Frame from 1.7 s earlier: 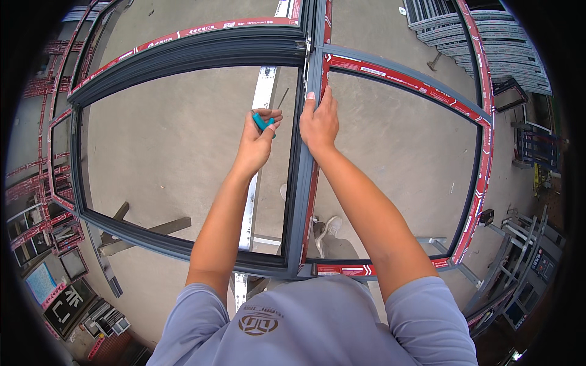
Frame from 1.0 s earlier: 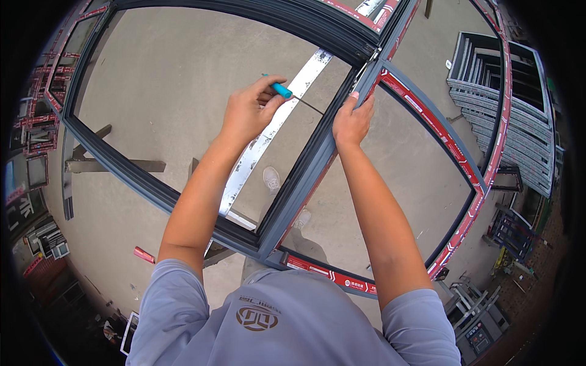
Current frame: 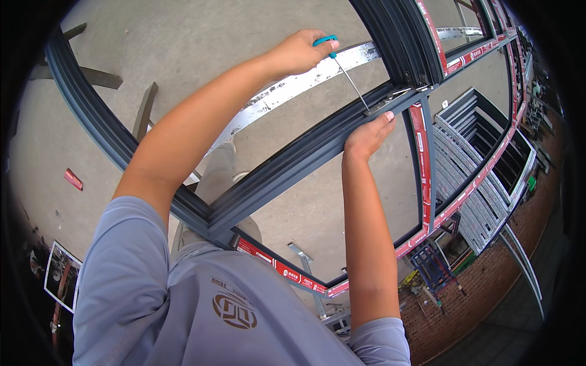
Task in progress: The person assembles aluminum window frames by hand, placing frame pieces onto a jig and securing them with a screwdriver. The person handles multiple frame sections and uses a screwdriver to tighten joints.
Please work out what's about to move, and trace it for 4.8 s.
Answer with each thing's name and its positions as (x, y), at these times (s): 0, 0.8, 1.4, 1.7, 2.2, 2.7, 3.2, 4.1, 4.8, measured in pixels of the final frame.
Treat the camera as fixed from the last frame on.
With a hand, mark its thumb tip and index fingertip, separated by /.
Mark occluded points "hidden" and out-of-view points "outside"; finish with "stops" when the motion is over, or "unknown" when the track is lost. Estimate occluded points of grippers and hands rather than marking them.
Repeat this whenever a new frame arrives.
teal T-handle screwdriver: (335, 58) (351, 66) (349, 76) (350, 74) (351, 69) (353, 70) (345, 66) (311, 23) (373, 48)
left hand: (340, 47)/(328, 49) (362, 61)/(335, 62) (353, 51)/(333, 52) (365, 34)/(351, 58) (366, 43)/(356, 47) (360, 48)/(357, 57) (355, 50)/(343, 57) (311, 4)/(305, 18) (378, 27)/(363, 25)
right hand: (391, 115)/(393, 118) (392, 115)/(396, 120) (391, 116)/(397, 122) (389, 115)/(395, 119) (390, 114)/(396, 121) (388, 114)/(395, 122) (384, 112)/(394, 122) (372, 109)/(389, 122) (374, 111)/(391, 123)

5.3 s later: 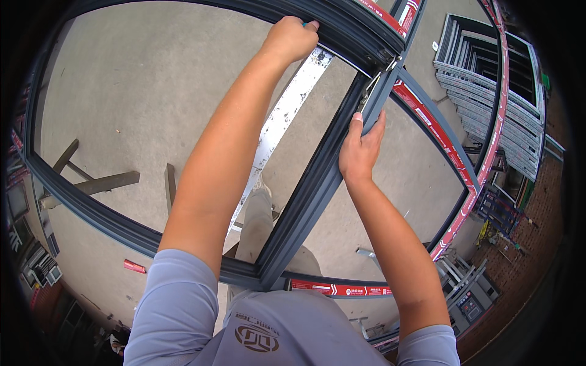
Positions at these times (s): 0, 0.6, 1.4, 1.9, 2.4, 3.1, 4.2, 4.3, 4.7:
teal T-handle screwdriver: (321, 45) (318, 46) (318, 45) (318, 45) (318, 45) (316, 45) (252, 50) (222, 69) (255, 299)
left hand: (315, 24)/(304, 35) (308, 33)/(305, 41) (305, 28)/(287, 22) (309, 30)/(295, 25) (310, 29)/(304, 29) (310, 30)/(305, 31) (249, 46)/(247, 48) (228, 69)/(228, 68) (261, 305)/(264, 286)
right hand: (358, 115)/(384, 112) (356, 115)/(383, 113) (355, 115)/(383, 111) (355, 116)/(384, 112) (355, 116)/(385, 111) (354, 116)/(384, 112) (353, 111)/(382, 108) (352, 107)/(380, 105) (304, 248)/(308, 213)

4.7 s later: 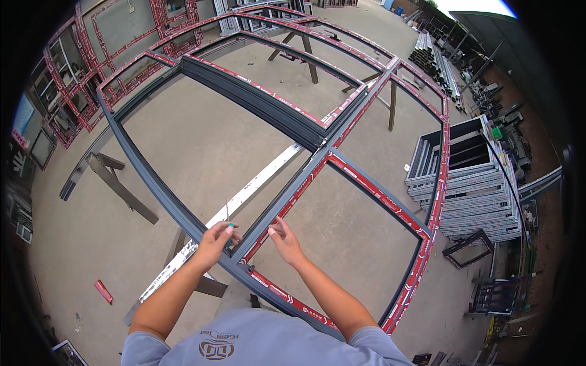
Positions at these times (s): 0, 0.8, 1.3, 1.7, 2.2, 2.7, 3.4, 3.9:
teal T-handle screwdriver: (229, 229) (286, 321) (237, 342) (171, 351) (136, 336) (114, 324) (125, 260) (125, 188)
left hand: (232, 227)/(238, 227) (242, 353)/(232, 340) outside outside outside outside (78, 277)/(79, 274) (83, 197)/(85, 193)
right hand: (270, 231)/(277, 218) (288, 323)/(283, 320) (236, 345)/(239, 342) (167, 354)/(169, 351) (138, 347)/(139, 341) (119, 332)/(118, 329) (122, 264)/(127, 263) (123, 188)/(127, 187)

